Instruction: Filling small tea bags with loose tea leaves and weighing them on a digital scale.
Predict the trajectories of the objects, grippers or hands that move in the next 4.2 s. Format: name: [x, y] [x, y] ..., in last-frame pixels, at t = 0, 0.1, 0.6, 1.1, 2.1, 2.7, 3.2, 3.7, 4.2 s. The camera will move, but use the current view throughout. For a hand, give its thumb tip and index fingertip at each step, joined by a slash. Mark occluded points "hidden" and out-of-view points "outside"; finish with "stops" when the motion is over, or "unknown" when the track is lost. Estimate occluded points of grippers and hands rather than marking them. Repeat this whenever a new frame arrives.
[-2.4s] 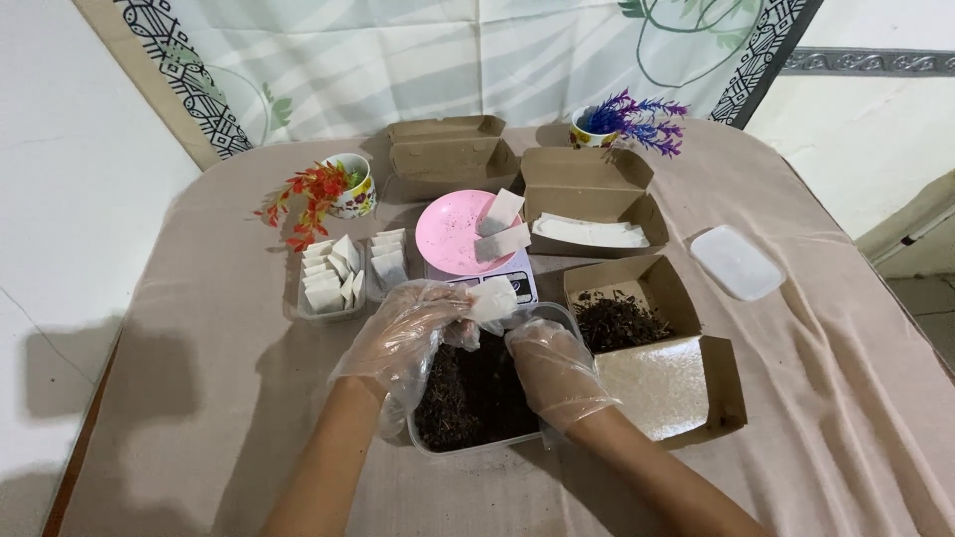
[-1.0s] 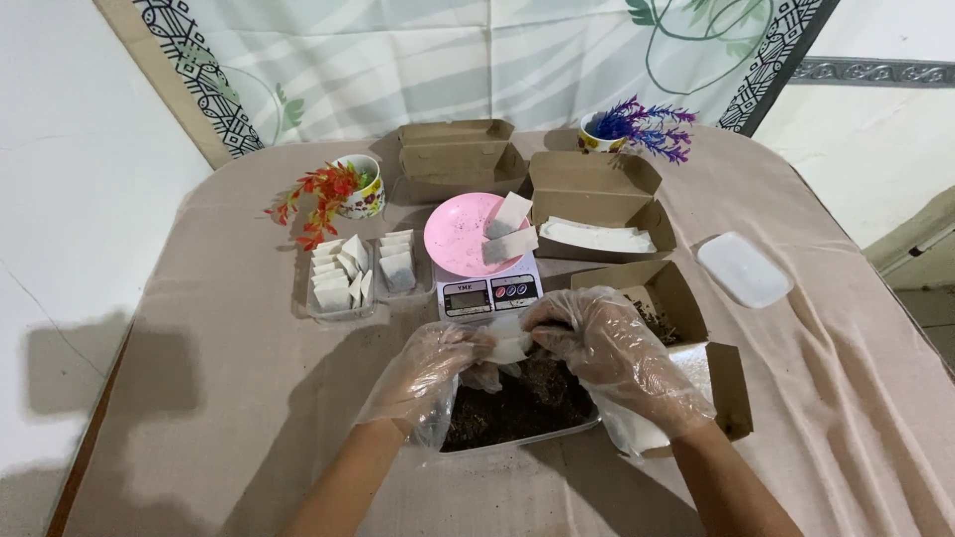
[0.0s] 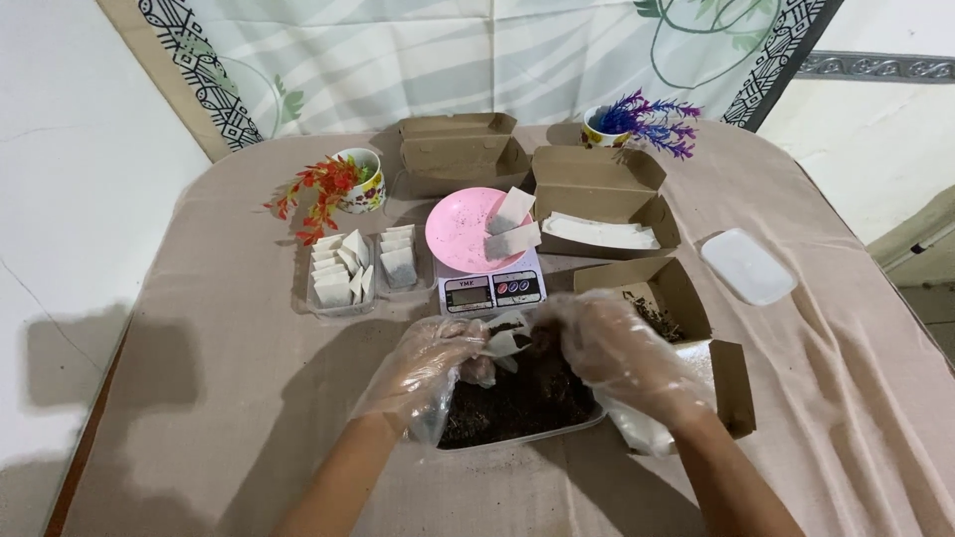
small white tea bag: [503, 342] [503, 331] [495, 325] [507, 339] [500, 326] [501, 329] [507, 340] [513, 340] [520, 328]
left hand: [459, 351]/[466, 324] [455, 355]/[467, 329] [454, 350]/[467, 331] [464, 361]/[487, 348] [481, 333]/[486, 324] [468, 337]/[462, 337] [478, 347]/[467, 353] [483, 367]/[480, 341] [473, 402]/[484, 343]
right hand: [556, 331]/[550, 340] [558, 348]/[561, 350] [537, 374]/[530, 362] [543, 321]/[529, 315] [542, 389]/[539, 363] [544, 344]/[528, 340] [537, 334]/[531, 328] [519, 357]/[513, 333] [522, 342]/[530, 320]

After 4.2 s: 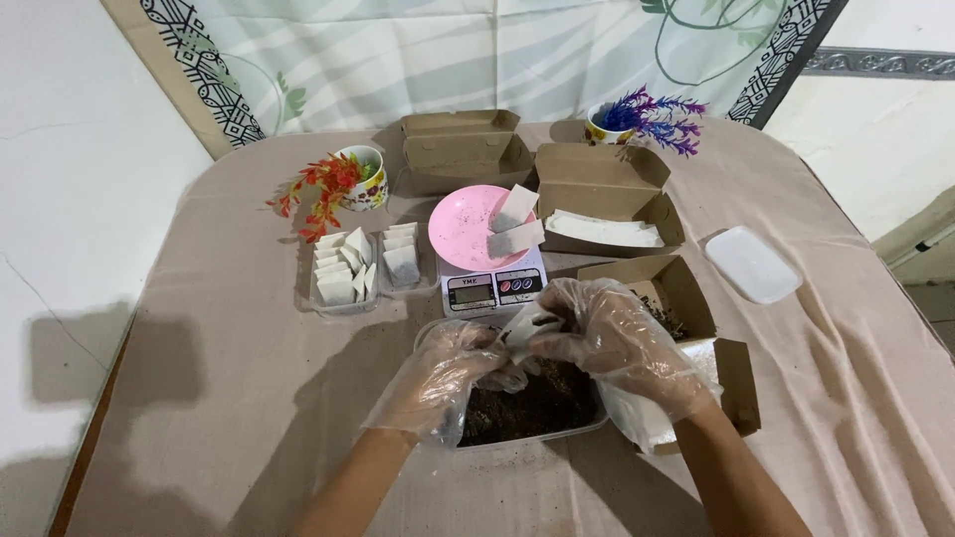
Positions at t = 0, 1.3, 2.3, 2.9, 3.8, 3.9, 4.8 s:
small white tea bag: [524, 327] [509, 323] [511, 313] [502, 316] [492, 314] stops
left hand: [477, 401]/[488, 341] [504, 329]/[488, 327] [515, 324]/[509, 321] [500, 318]/[479, 318] [498, 318]/[483, 321] [501, 317]/[485, 303] [516, 321]/[504, 304]
right hand: [526, 341]/[534, 319] [509, 356]/[519, 349] [512, 330]/[509, 333] [522, 312]/[517, 319] [525, 309]/[521, 308] [524, 311]/[519, 311] [502, 308]/[494, 299]

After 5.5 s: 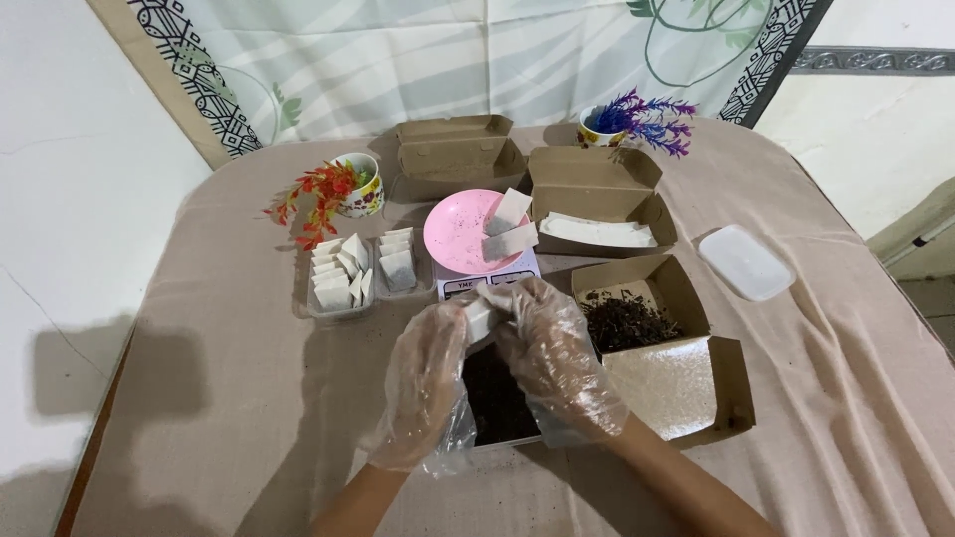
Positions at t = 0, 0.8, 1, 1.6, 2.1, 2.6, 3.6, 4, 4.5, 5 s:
small white tea bag: [480, 315] [504, 302] [501, 314] [484, 302] [516, 311] [530, 333] [513, 296] [539, 362] [533, 380] [542, 418]
left hand: [449, 319]/[460, 311] [512, 323]/[510, 341] [516, 333]/[514, 338] [492, 332]/[496, 354] [480, 315]/[487, 317] [480, 304]/[481, 305] [514, 332]/[501, 317] [508, 339]/[496, 337] [527, 369]/[514, 356] [496, 402]/[536, 364]
right hand: [506, 305]/[507, 293] [500, 307]/[509, 311] [504, 309]/[507, 309] [504, 321]/[509, 315] [526, 311]/[527, 302] [542, 325]/[532, 327] [526, 321]/[518, 304] [518, 319]/[517, 314] [551, 344]/[531, 322] [555, 452]/[550, 410]

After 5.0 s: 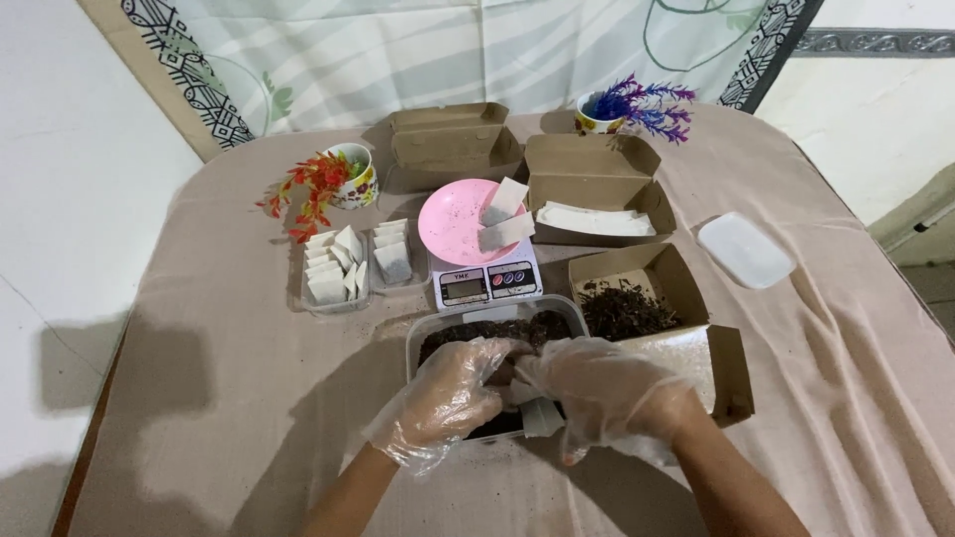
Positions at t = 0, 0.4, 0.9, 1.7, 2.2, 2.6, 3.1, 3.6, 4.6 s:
small white tea bag: [537, 410] [528, 383] [514, 320] [511, 322] [510, 301] [462, 208] [432, 203] stops
left hand: [490, 394]/[531, 356] [511, 377]/[524, 346] [524, 368]/[504, 367] [518, 340]/[505, 343] [516, 360]/[501, 359] [495, 330]/[483, 371] [475, 329]/[478, 342] [457, 319]/[465, 309] [471, 322]/[475, 320]
right hand: [551, 444]/[546, 401] [518, 363]/[508, 368] [528, 334]/[514, 315] [518, 321]/[516, 313] [524, 299]/[528, 284] [468, 189]/[471, 207] [469, 165]/[456, 179] [500, 336]/[494, 341] [554, 404]/[543, 388]

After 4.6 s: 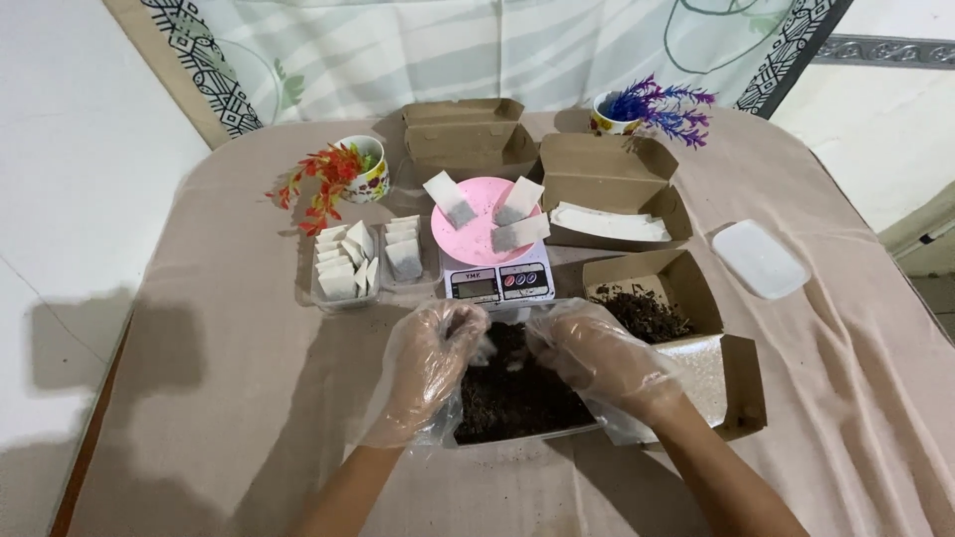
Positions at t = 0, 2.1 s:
left hand: [487, 322]/[490, 320] [451, 314]/[470, 289]
right hand: [564, 405]/[553, 389] [490, 376]/[491, 386]

